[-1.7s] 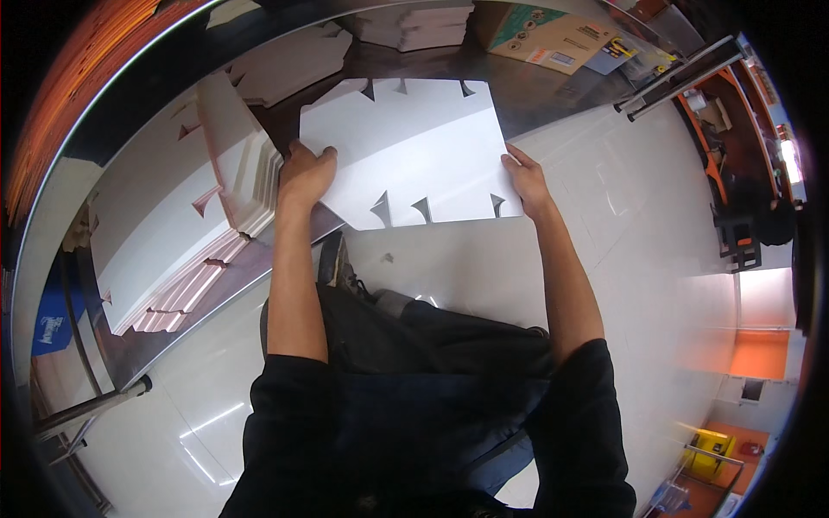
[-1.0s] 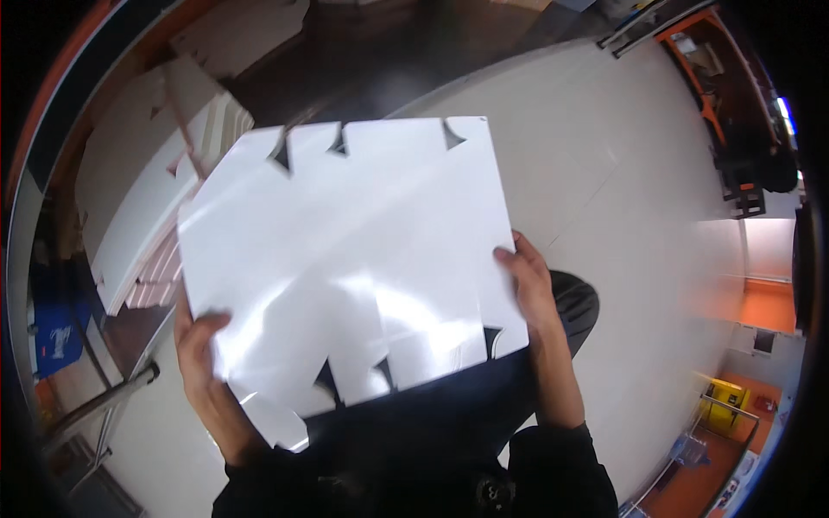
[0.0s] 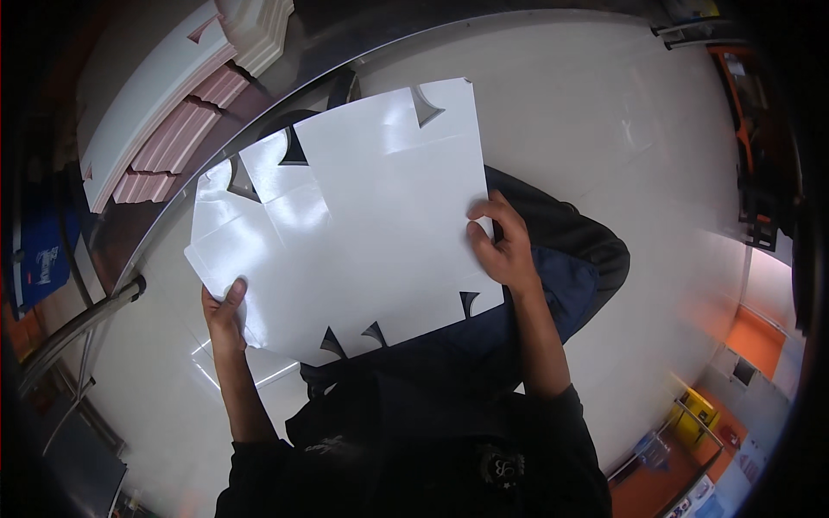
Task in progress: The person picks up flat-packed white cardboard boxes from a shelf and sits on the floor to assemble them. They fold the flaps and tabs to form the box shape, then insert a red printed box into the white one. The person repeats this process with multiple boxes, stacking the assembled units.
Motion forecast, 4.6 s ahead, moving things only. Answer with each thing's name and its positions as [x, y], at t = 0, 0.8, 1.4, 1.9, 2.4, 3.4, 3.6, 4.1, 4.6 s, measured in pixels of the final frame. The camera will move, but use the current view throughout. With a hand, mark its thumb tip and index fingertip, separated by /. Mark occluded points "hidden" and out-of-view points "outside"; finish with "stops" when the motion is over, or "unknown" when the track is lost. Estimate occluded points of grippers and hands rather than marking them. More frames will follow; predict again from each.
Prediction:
right hand: [471, 228]/[471, 212] [476, 227]/[473, 215] [481, 227]/[476, 217] [485, 229]/[476, 220] [486, 232]/[477, 222] [489, 231]/[480, 221] [489, 232]/[478, 221] [467, 223]/[490, 193] [481, 227]/[495, 193]

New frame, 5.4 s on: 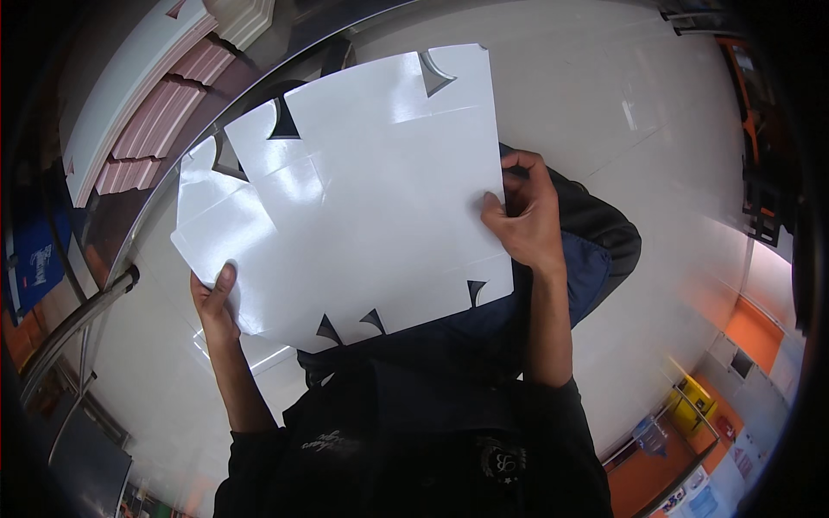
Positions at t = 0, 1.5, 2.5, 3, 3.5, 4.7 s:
stack of flat white box blanks: [354, 207] [355, 205] [356, 205] [353, 207] [355, 205] [399, 207]
left hand: [229, 263]/[214, 241] [228, 265]/[214, 243] [225, 267]/[210, 242] [228, 269]/[210, 241] [233, 263]/[211, 239] [204, 263]/[139, 250]
right hand: [480, 197]/[501, 166] [487, 201]/[492, 192] [487, 200]/[504, 188] [513, 188]/[503, 185] [499, 187]/[502, 189] [486, 165]/[455, 194]

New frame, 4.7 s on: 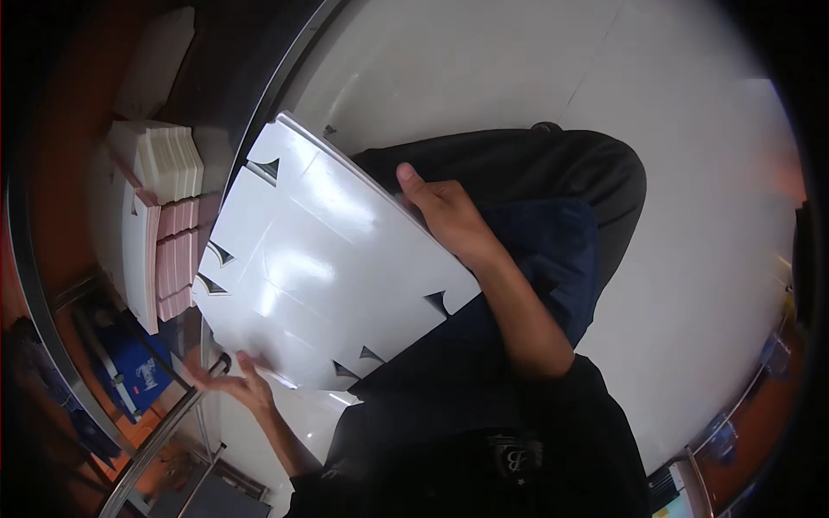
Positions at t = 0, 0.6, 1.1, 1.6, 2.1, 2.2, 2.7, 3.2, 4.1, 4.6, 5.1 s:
stack of flat white box blanks: [324, 265] [329, 268] [331, 270] [331, 272] [330, 273] [329, 274] [329, 278] [311, 277] stops
small piece of clear tape: hidden hidden hidden hidden hidden hidden [436, 167] [430, 173] [412, 185] [407, 181] [314, 241]
left hand: [241, 345]/[196, 350] [365, 228]/[362, 196] [372, 232]/[370, 202] [375, 233]/[373, 204] [372, 235]/[376, 211] [373, 234]/[378, 212] [384, 224]/[399, 186] [421, 182]/[412, 171] [397, 178]/[399, 169] [405, 191]/[399, 175] [305, 247]/[305, 231]
right hand: [398, 178]/[397, 215] [392, 181]/[397, 213] [393, 187]/[395, 216] [395, 186]/[397, 215] [396, 184]/[396, 211] [399, 182]/[399, 209] [438, 143]/[425, 166] [446, 152]/[423, 168] [424, 189]/[418, 176] [426, 189]/[421, 155] [430, 171]/[420, 163]

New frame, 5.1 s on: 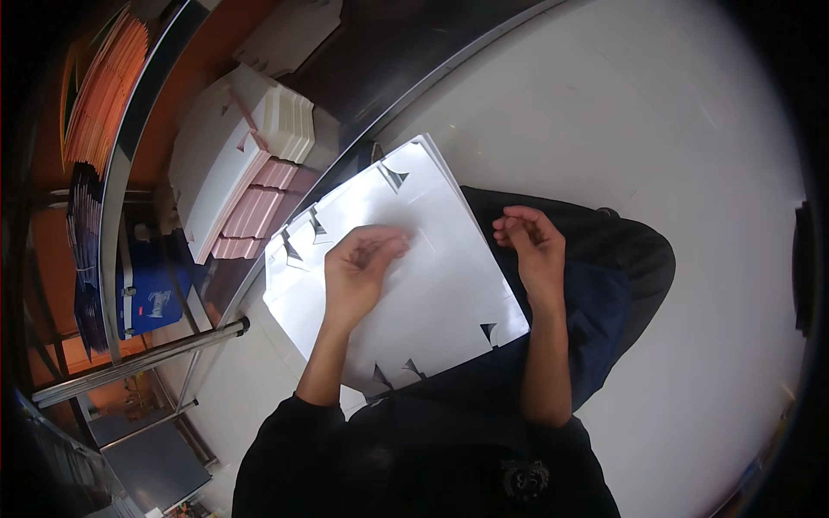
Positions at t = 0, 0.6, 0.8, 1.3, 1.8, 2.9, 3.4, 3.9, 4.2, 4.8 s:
stack of flat white box blanks: [395, 272] [365, 284] [363, 285] [352, 289] [363, 286] [342, 286] [353, 284] [356, 281] stops
left hand: [397, 241]/[400, 229] [275, 298]/[278, 291] [260, 310]/[259, 303] [324, 330]/[322, 323] [299, 321]/[315, 305] [290, 337]/[277, 319] [293, 325]/[289, 315] [298, 322]/[288, 310] [300, 320]/[287, 308] [297, 324]/[281, 304]
right hand: [513, 219]/[507, 211] [493, 235]/[494, 226] [499, 234]/[499, 223] [503, 231]/[507, 221] [498, 235]/[500, 215] [485, 271]/[498, 237] [481, 260]/[494, 228] [447, 149]/[448, 139] [448, 139]/[456, 144] [449, 170]/[456, 156]

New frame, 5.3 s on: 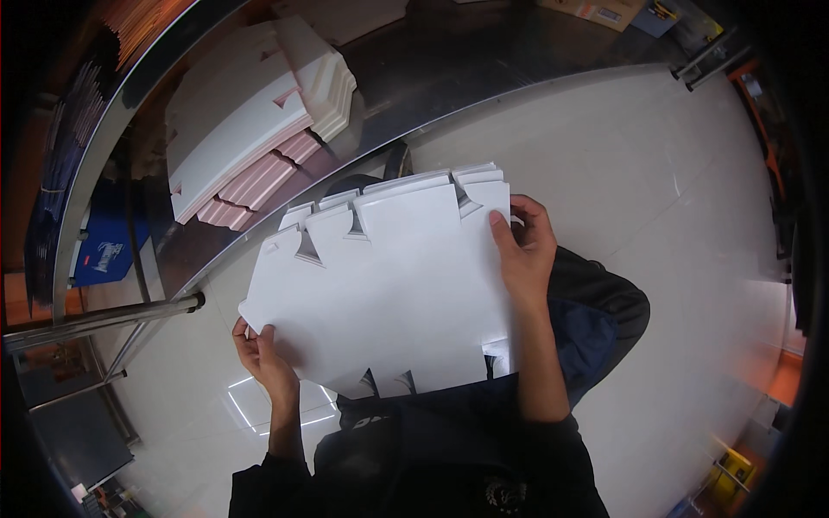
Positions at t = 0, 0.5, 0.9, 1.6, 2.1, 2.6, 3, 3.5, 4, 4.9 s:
stack of flat white box blanks: [389, 287] [391, 286] [392, 288] [391, 289] [391, 291] [386, 297] [385, 297] [382, 298] [379, 299] [432, 294]
white box blanks with red printed side: hidden hidden hidden hidden hidden hidden [389, 309] [387, 313] [383, 311] [549, 305]
left hand: [267, 327]/[252, 311] [277, 322]/[255, 295] [283, 320]/[260, 294] [286, 322]/[261, 293] [288, 319]/[263, 293] [290, 319]/[264, 294] [287, 322]/[263, 296] [275, 327]/[258, 297] [266, 328]/[250, 302] [379, 295]/[356, 242]
right hand: [498, 214]/[507, 198] [491, 195]/[497, 179] [491, 178]/[494, 176] [498, 188]/[497, 186] [509, 179]/[502, 194] [497, 179]/[487, 181] [494, 232]/[509, 213] [497, 240]/[512, 217] [497, 243]/[512, 221] [671, 372]/[692, 343]

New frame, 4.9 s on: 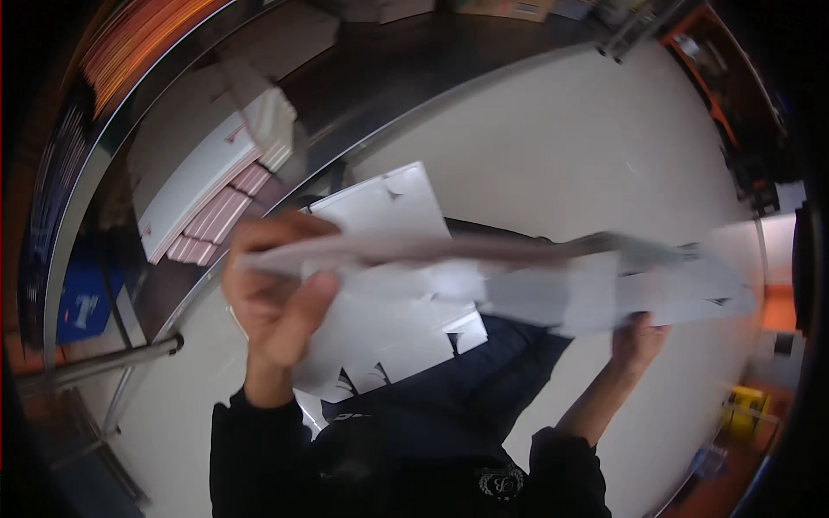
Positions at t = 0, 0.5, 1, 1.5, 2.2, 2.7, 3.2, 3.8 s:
white box blanks with red printed side: [486, 272] [565, 336] [558, 285] [530, 299] [481, 314] [491, 318] [482, 321] [484, 318]
left hand: [327, 278]/[302, 237] [495, 254]/[501, 231] [507, 272]/[500, 248] [470, 285]/[462, 262] [430, 335]/[418, 311] [567, 280]/[580, 259] [539, 286]/[551, 275] [577, 281]/[597, 246]
right hand: [634, 316]/[650, 287] [614, 350]/[624, 336] [621, 324]/[622, 316] [598, 322]/[596, 319] [544, 318]/[574, 286] [548, 304]/[563, 287] [542, 327]/[561, 330] [562, 334]/[575, 314]

